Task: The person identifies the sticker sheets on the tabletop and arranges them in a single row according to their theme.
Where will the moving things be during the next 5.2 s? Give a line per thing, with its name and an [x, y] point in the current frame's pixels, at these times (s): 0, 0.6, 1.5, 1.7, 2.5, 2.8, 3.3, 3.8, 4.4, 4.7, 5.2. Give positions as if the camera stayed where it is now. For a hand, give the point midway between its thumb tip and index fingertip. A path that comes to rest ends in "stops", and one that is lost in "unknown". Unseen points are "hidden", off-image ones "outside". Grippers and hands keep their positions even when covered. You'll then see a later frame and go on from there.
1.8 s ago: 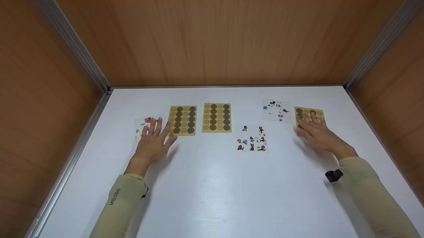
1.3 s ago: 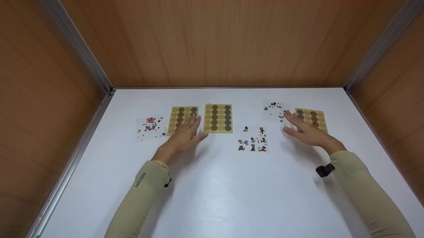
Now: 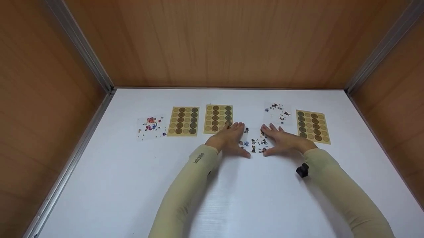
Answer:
clear sticker sheet with brown cartoon characters: [253, 140] [253, 140] [254, 139] [254, 138] [253, 139] [252, 137] [253, 133] [249, 126] [234, 130] [224, 135] [200, 144]
right hand: [259, 140] [259, 141] [260, 138] [259, 136] [261, 129] [258, 130] [260, 128] [257, 121] [241, 126] [231, 130] [209, 137]

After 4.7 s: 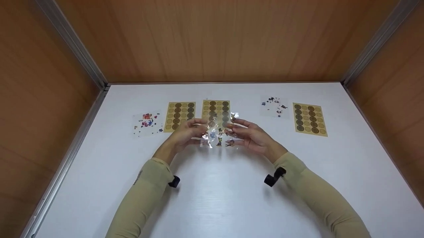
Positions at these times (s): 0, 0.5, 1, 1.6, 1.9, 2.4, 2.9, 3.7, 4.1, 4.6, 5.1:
clear sticker sheet with brown cartoon characters: [221, 130] [197, 139] [173, 149] [163, 156] [162, 156] [158, 157] [153, 157] [147, 155] stops
left hand: [204, 127] [180, 135] [158, 146] [146, 153] [147, 154] [141, 152] [136, 153] [129, 151] [127, 136] [136, 126] [141, 126]
right hand: [229, 125] [207, 132] [186, 140] [176, 144] [173, 150] [169, 160] [164, 159] [157, 156] [158, 134] [161, 123] [158, 125]

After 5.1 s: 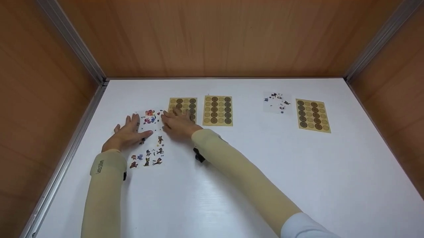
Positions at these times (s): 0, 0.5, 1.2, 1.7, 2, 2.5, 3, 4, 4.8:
clear sticker sheet with red and pink cartoons: [150, 120] [152, 118] [152, 117] [151, 117] [150, 116] [152, 114] [167, 114] [193, 145] [189, 149]
left hand: [141, 123] [142, 124] [145, 125] [143, 123] [142, 120] [147, 117] [160, 111] [173, 141] [171, 144]
right hand: [159, 121] [160, 119] [158, 111] [156, 114] [153, 116] [157, 116] [177, 117] [204, 139] [202, 153]

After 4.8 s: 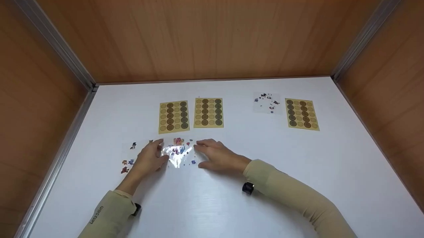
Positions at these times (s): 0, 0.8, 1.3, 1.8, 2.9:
left hand: [162, 148] [162, 150] [170, 156] [170, 157] [201, 123]

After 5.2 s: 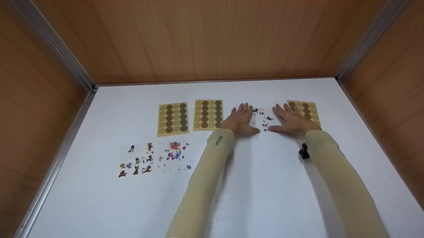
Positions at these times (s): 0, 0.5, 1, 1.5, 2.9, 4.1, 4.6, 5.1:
clear sticker sheet with small scattered cartoons: [262, 120] [261, 120] [262, 121] [264, 121] [266, 129] [266, 132] [260, 127] [249, 128]
left hand: [253, 118] [253, 121] [253, 121] [254, 122] [255, 127] [253, 126] [249, 124] [233, 123]
right hand: [268, 117] [267, 119] [267, 119] [265, 117] [263, 118] [268, 122] [267, 117] [260, 124]

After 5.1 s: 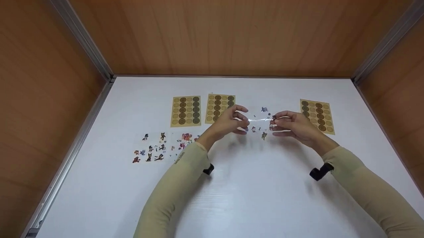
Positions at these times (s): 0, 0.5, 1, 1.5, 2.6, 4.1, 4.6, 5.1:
clear sticker sheet with small scattered cartoons: [260, 124] [246, 136] [239, 140] [232, 144] [227, 145] stops
left hand: [245, 118] [231, 128] [223, 132] [215, 135] [210, 136] [211, 139] [211, 145] [210, 146]
right hand: [272, 121] [258, 135] [250, 137] [244, 134] [239, 147] stops

